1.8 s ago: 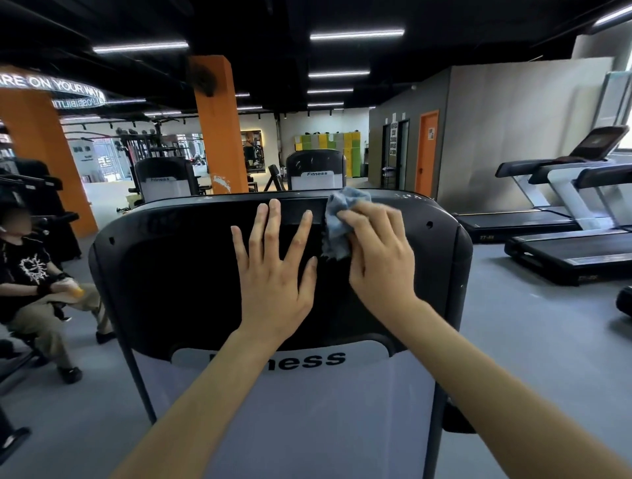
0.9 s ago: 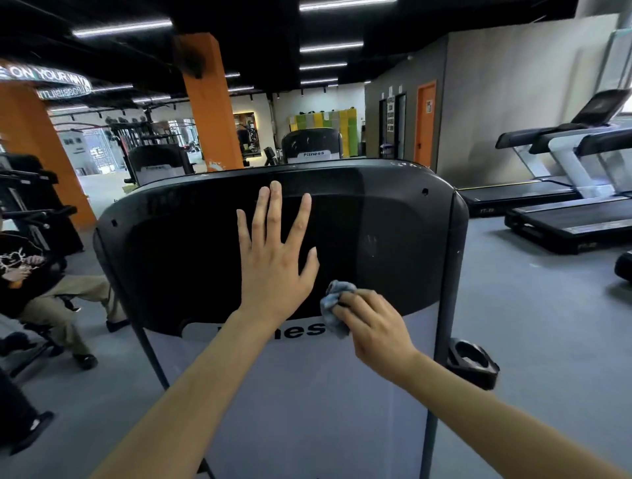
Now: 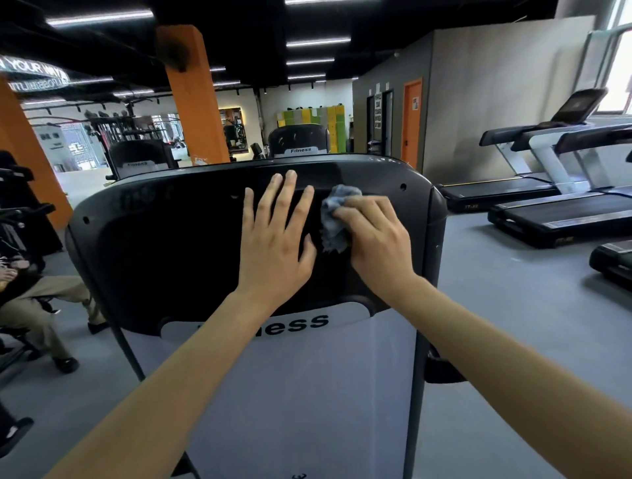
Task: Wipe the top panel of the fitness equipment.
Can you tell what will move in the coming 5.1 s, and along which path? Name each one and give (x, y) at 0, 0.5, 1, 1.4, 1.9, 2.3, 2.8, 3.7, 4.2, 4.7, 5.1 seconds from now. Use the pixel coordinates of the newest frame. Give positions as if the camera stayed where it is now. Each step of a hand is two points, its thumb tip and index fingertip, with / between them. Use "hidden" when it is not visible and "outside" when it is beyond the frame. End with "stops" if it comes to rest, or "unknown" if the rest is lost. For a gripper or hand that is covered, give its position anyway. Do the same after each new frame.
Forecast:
blue-gray cleaning cloth: (338, 213) (336, 272) (342, 216) (346, 172) (352, 208) (361, 187) (361, 167) (361, 270) (376, 234) (383, 216) (384, 241)
left hand: (304, 232)/(302, 182) (307, 231)/(302, 181) (309, 236)/(302, 182) (319, 231)/(304, 183) (320, 235)/(304, 182) (322, 237)/(320, 182) (327, 241)/(320, 184) (331, 251)/(330, 195) (346, 239)/(349, 186) stops
right hand: (349, 226)/(342, 209) (351, 279)/(335, 268) (357, 233)/(346, 212) (360, 188)/(350, 163) (348, 242)/(358, 206) (356, 224)/(361, 189) (369, 195)/(367, 157) (378, 295)/(360, 274) (388, 249)/(376, 235) (397, 237)/(386, 215) (391, 262)/(385, 240)

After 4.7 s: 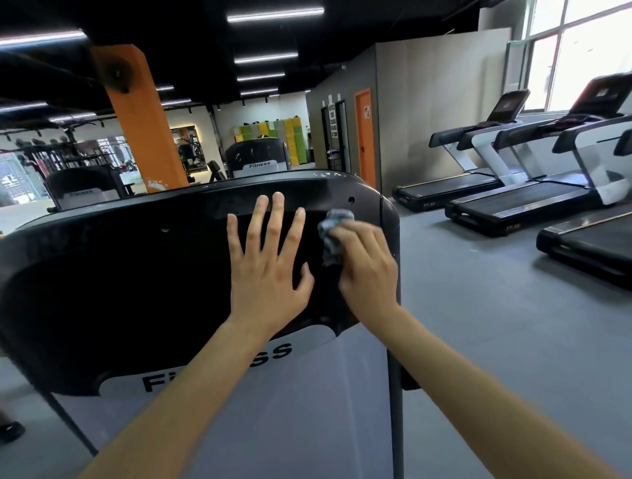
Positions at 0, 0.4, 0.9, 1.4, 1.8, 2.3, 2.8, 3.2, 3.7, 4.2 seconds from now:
blue-gray cleaning cloth: (334, 232) (339, 257) (334, 195) (335, 185) (353, 256) (365, 244) (362, 220) (359, 304) (356, 307) (375, 213)
left hand: (302, 261)/(293, 205) (301, 261)/(293, 207) (303, 260)/(294, 205) (323, 248)/(310, 193) (332, 252)/(314, 194) (331, 253)/(315, 194) (330, 253)/(316, 193) (331, 254)/(318, 194) (336, 248)/(331, 195) (337, 245)/(332, 195)
right hand: (351, 252)/(336, 231) (348, 279)/(339, 256) (343, 224)/(336, 194) (351, 201)/(341, 168) (368, 277)/(354, 251) (378, 273)/(366, 244) (375, 242)/(363, 220) (368, 319)/(357, 307) (368, 318)/(356, 307) (380, 236)/(372, 213)

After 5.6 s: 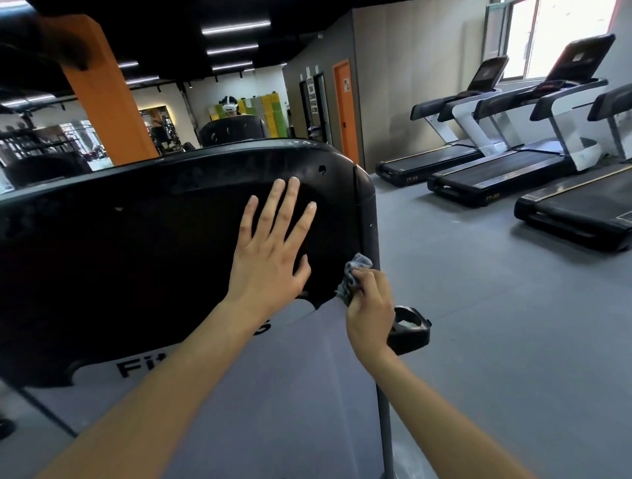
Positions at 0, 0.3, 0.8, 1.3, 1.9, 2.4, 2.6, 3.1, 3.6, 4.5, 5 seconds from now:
blue-gray cleaning cloth: (354, 275) (336, 234) (234, 245) (78, 290) (11, 241) outside (75, 197) (115, 184) outside outside outside
left hand: (304, 253)/(307, 199) (296, 280)/(297, 232) (179, 328)/(166, 282) (87, 361)/(60, 312) outside outside outside (19, 328)/(14, 267) outside outside outside
right hand: (363, 295)/(354, 274) (347, 250)/(338, 231) (244, 268)/(232, 246) (96, 316)/(79, 293) (25, 276)/(6, 238) outside (90, 237)/(81, 190) (135, 238)/(110, 174) (15, 351)/(3, 337) outside outside

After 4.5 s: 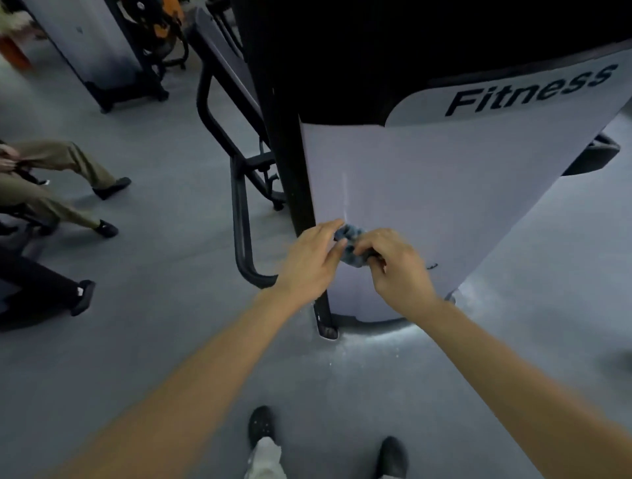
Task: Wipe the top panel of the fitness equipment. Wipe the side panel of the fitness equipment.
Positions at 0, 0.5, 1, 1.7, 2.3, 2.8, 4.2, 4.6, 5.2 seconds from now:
blue-gray cleaning cloth: (352, 246) (327, 254) (334, 256) (328, 254) (326, 227) (307, 179) (314, 188) (311, 183) (312, 195)
left hand: (344, 242)/(341, 224) (324, 248)/(325, 242) (324, 258)/(327, 245) (321, 260)/(322, 245) (331, 239)/(315, 215) (329, 236)/(315, 211) (333, 241)/(315, 220) (339, 248)/(317, 225) (341, 251)/(317, 227)
right hand: (379, 260)/(361, 254) (336, 270)/(330, 258) (345, 263)/(338, 258) (335, 256)/(333, 254) (336, 231)/(328, 227) (323, 189)/(313, 175) (334, 197)/(316, 186) (332, 194)/(316, 177) (330, 205)/(316, 189)

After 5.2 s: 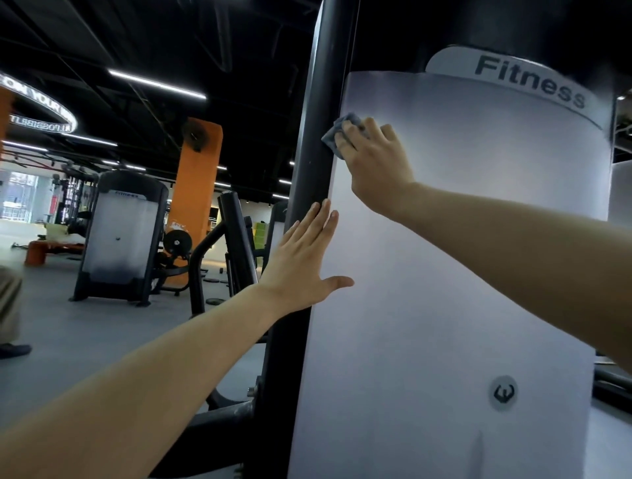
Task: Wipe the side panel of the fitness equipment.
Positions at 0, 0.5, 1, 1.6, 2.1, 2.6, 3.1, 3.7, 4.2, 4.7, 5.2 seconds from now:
blue-gray cleaning cloth: (343, 133) (340, 181) (335, 214) (324, 273) (313, 350) (302, 374) (305, 350) (298, 383) outside outside outside
left hand: (354, 275)/(331, 205) (343, 300)/(328, 237) (328, 332)/(333, 265) (301, 426)/(316, 358) (298, 450)/(304, 378) (289, 461)/(300, 396) outside/(294, 422) outside/(275, 454) outside outside outside
right hand: (359, 160)/(348, 130) (359, 213)/(344, 182) (346, 250)/(335, 212) (349, 302)/(331, 274) (340, 387)/(319, 357) (324, 413)/(308, 379) (325, 385)/(312, 357) (312, 420)/(303, 383) outside outside outside

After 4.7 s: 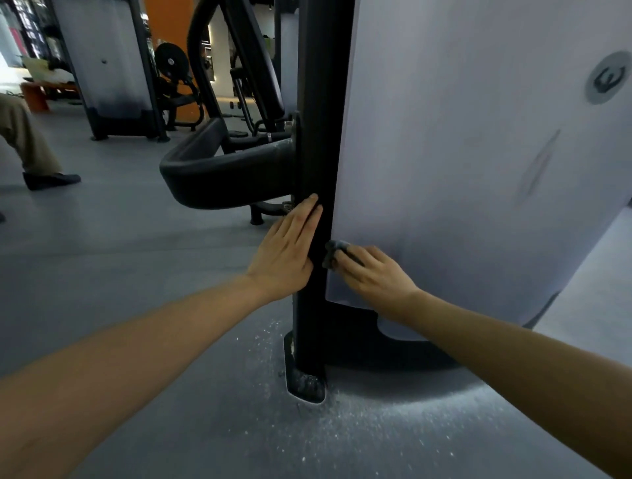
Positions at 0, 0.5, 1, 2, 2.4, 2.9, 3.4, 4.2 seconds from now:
blue-gray cleaning cloth: (335, 253) (331, 236) (332, 248) (337, 265) (343, 251) (351, 190) (365, 118) outside
left hand: (303, 258)/(314, 208) (300, 264)/(315, 213) (302, 275)/(323, 225) (321, 255)/(331, 198) (315, 236)/(329, 182) (314, 231)/(324, 174) (335, 176)/(337, 106) (365, 1)/outside
right hand: (363, 279)/(340, 259) (350, 267)/(333, 239) (353, 283)/(335, 249) (369, 292)/(343, 264) (373, 286)/(348, 255) (376, 227)/(356, 192) (395, 159)/(372, 116) outside

